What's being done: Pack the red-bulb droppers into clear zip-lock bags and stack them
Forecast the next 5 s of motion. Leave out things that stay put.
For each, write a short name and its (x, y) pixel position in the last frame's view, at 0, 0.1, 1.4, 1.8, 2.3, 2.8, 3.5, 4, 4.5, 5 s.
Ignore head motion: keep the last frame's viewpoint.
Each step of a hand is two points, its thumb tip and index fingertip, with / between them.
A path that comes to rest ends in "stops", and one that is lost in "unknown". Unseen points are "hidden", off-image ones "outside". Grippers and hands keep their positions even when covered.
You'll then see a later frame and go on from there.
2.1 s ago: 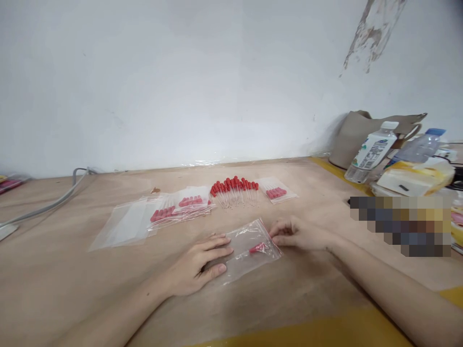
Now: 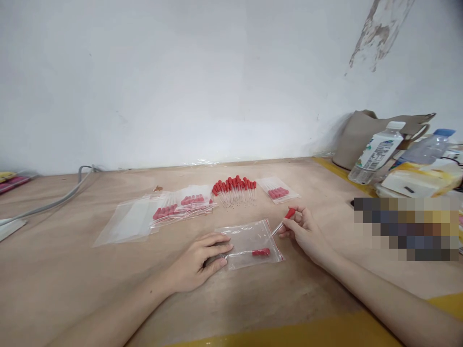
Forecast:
red-bulb dropper: (281, 224) (278, 223) (259, 239) (247, 246) stops
red-bulb dropper: hidden hidden hidden hidden hidden hidden (273, 219) (259, 238) (248, 240) (245, 240)
left hand: (224, 260)/(237, 247) (224, 259)/(236, 247) (225, 262)/(237, 246) (226, 262)/(237, 246) (225, 262)/(237, 246) (224, 262)/(237, 247) (224, 260)/(235, 239) (225, 260)/(235, 238) (226, 259)/(237, 241) (224, 258)/(238, 247)
right hand: (282, 218)/(290, 210) (283, 216)/(290, 211) (269, 239)/(267, 241) (265, 230)/(268, 240) (264, 202)/(264, 202) (252, 187)/(253, 180) (280, 211)/(284, 207) (271, 236)/(265, 235) (261, 233)/(264, 242) (266, 234)/(267, 215)

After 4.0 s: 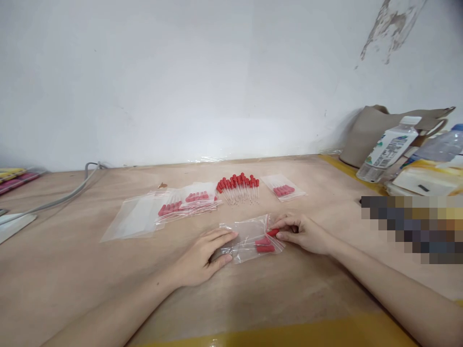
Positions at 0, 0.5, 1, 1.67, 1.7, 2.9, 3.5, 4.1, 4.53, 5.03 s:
red-bulb dropper: (265, 235) (254, 238) stops
red-bulb dropper: hidden hidden hidden hidden hidden (276, 219) (256, 232) (250, 232) stops
left hand: (231, 257)/(240, 235) (231, 256)/(242, 238) (229, 255)/(244, 244) (229, 255)/(243, 245) (229, 255)/(243, 245) (229, 255)/(241, 237) stops
right hand: (277, 234)/(271, 232) (267, 230)/(270, 240) (272, 231)/(273, 212) unknown

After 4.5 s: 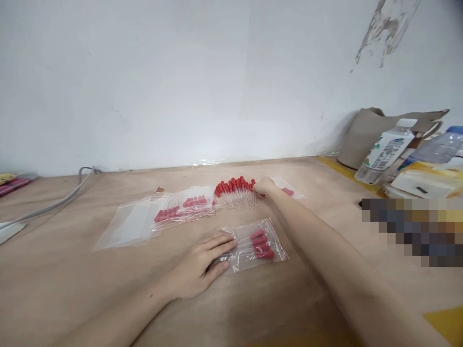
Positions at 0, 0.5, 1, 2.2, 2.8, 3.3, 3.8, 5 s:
red-bulb dropper: hidden (254, 191) (274, 187) (271, 226) (262, 226) (258, 230) (249, 233) hidden
right hand: (253, 192)/(254, 189) (250, 188)/(254, 186) (271, 180)/(272, 180) (283, 222)/(282, 220) (274, 223)/(266, 224) (264, 228)/(269, 225) (262, 226)/(265, 229) (259, 222)/(270, 227)

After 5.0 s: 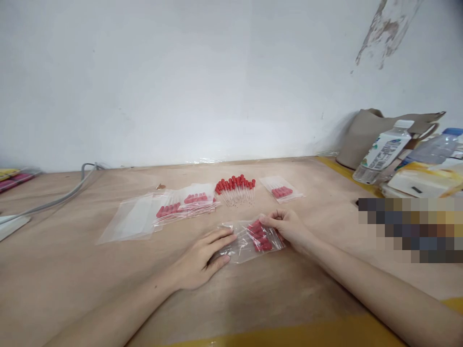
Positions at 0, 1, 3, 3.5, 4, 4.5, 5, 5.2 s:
clear zip-lock bag: (250, 240) (295, 185) (279, 188) stops
clear zip-lock bag: hidden hidden (238, 251) (241, 246) (243, 243) stops
red-bulb dropper: hidden hidden (260, 185) (279, 217) (268, 220) (259, 236) (251, 242) (252, 241)
left hand: (227, 256)/(240, 237) (226, 256)/(236, 240) (220, 263)/(229, 241) (224, 263)/(234, 242) (225, 262)/(232, 235) (227, 265)/(235, 236) (228, 263)/(238, 237) (225, 257)/(237, 239)
right hand: (258, 217)/(269, 223) (307, 180)/(301, 180) (256, 185)/(262, 173) (275, 212)/(287, 195) (276, 210)/(280, 206) (275, 238)/(275, 233) (269, 245)/(271, 239) (269, 242)/(271, 238)

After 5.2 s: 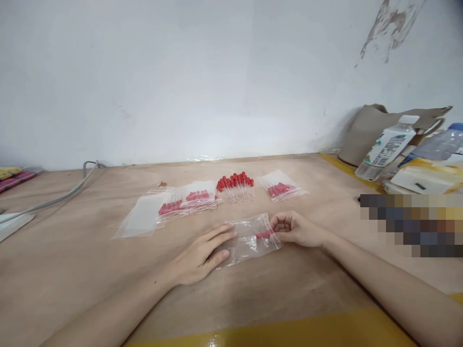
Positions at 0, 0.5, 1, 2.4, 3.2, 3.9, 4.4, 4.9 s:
red-bulb dropper: hidden hidden hidden (290, 207) (275, 221) (254, 239) stops
right hand: (272, 238)/(273, 234) (276, 232)/(276, 245) (279, 237)/(277, 233) (288, 198)/(294, 187) (284, 215)/(289, 212) (276, 231)/(272, 236) (254, 187)/(255, 182) (255, 184)/(254, 173)

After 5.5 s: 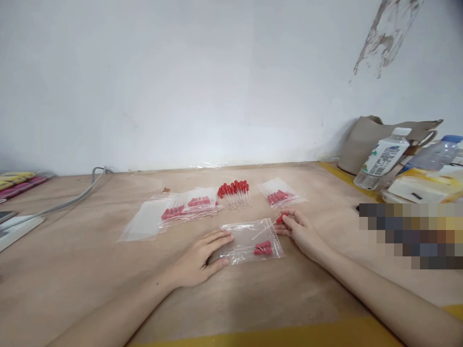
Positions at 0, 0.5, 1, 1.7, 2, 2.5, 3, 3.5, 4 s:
red-bulb dropper: (269, 227) (253, 241) stops
red-bulb dropper: hidden hidden hidden (248, 193) (262, 192) (282, 218) (279, 223) (258, 236) (249, 239)
right hand: (280, 214)/(283, 212) (269, 239)/(264, 237) (278, 232)/(275, 232) (244, 191)/(244, 190) (261, 191)/(266, 175) (281, 214)/(293, 206) (286, 215)/(290, 214) (271, 233)/(266, 229) (263, 195)/(264, 192)

